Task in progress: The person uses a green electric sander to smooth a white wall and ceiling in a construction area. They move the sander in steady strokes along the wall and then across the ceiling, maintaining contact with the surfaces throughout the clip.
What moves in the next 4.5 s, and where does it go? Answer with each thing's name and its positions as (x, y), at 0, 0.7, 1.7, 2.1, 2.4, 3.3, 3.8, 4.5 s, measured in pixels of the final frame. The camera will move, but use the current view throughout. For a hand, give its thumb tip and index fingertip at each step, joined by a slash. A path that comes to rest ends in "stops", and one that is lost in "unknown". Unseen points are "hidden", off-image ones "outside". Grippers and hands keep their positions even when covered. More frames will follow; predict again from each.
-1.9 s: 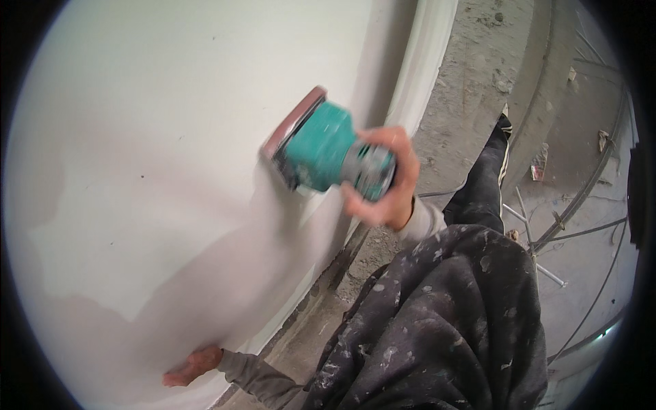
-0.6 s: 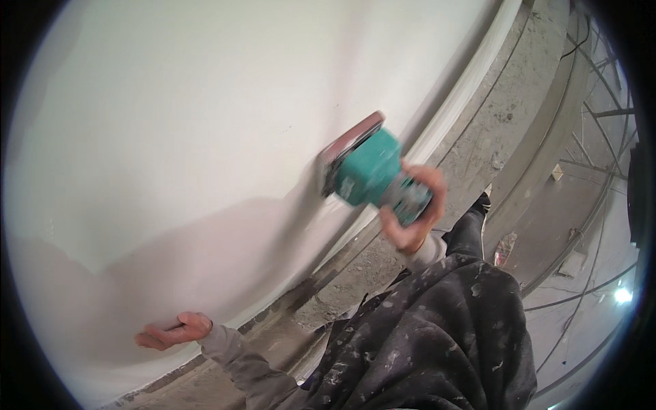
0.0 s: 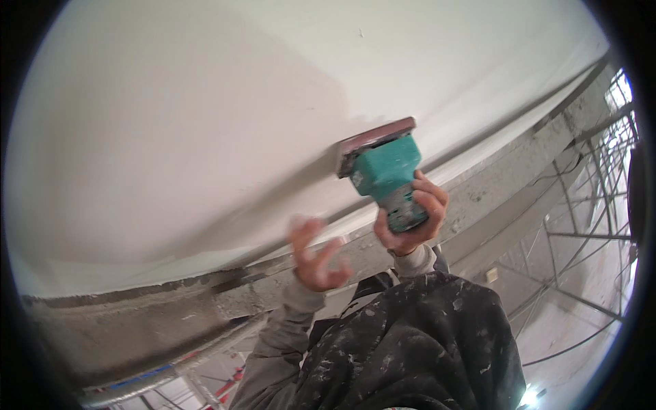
green electric sander: (387, 171) (392, 162) (409, 114) (398, 123) (282, 168) outside hidden hidden
left hand: (339, 264)/(324, 239) (453, 205)/(410, 229) (435, 155)/(375, 218) (411, 150)/(345, 244) (332, 184)/(231, 296) unknown
right hand: (380, 211)/(415, 193) (449, 242)/(419, 219) (503, 171)/(490, 168) (508, 196)/(502, 199) (497, 193)/(489, 193) (486, 196)/(477, 195) (484, 189)/(477, 191) (482, 170)/(473, 171)

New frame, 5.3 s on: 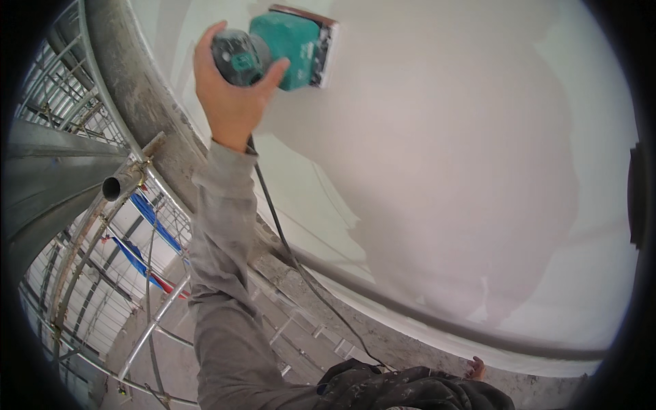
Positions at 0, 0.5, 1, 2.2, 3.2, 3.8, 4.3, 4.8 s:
green electric sander: (280, 50) (276, 66) (253, 68) outside (270, 73) (226, 66) (239, 65) (350, 106)
left hand: (276, 57)/(220, 23) (276, 80)/(220, 46) (255, 71)/(208, 54) outside (274, 78)/(215, 56) (224, 68)/(185, 60) (240, 67)/(200, 47) (364, 128)/(314, 73)
right hand: (478, 362)/(474, 357) (481, 369)/(477, 366) (478, 365)/(477, 360) (485, 363)/(480, 359) (484, 378)/(479, 377) (467, 372)/(463, 370) (438, 375)/(434, 372) (457, 391)/(453, 388)

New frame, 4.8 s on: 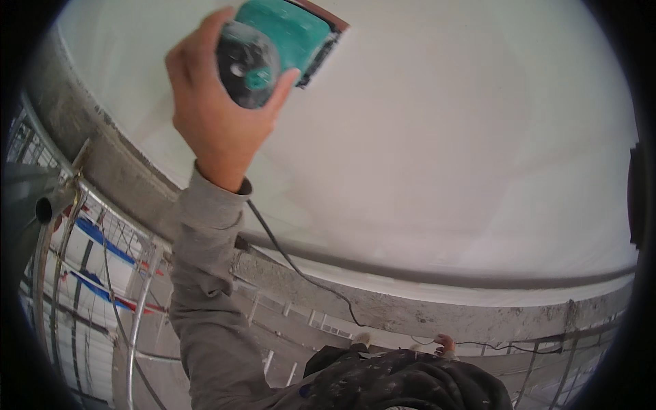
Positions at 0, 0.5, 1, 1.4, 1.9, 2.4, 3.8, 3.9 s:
green electric sander: (275, 45) (301, 68) (312, 77) (311, 58) (405, 93) (417, 38) outside outside
left hand: (292, 71)/(233, 12) (304, 96)/(243, 44) (315, 109)/(258, 57) (315, 88)/(248, 32) (405, 135)/(422, 88) (481, 87)/(437, 3) (161, 295)/(148, 291) (161, 296)/(150, 293)
right hand: (444, 336)/(439, 333) (486, 329)/(480, 328) (475, 318)/(468, 316) (471, 323)/(464, 323) (439, 280)/(436, 258) (445, 191)/(466, 100) outside outside

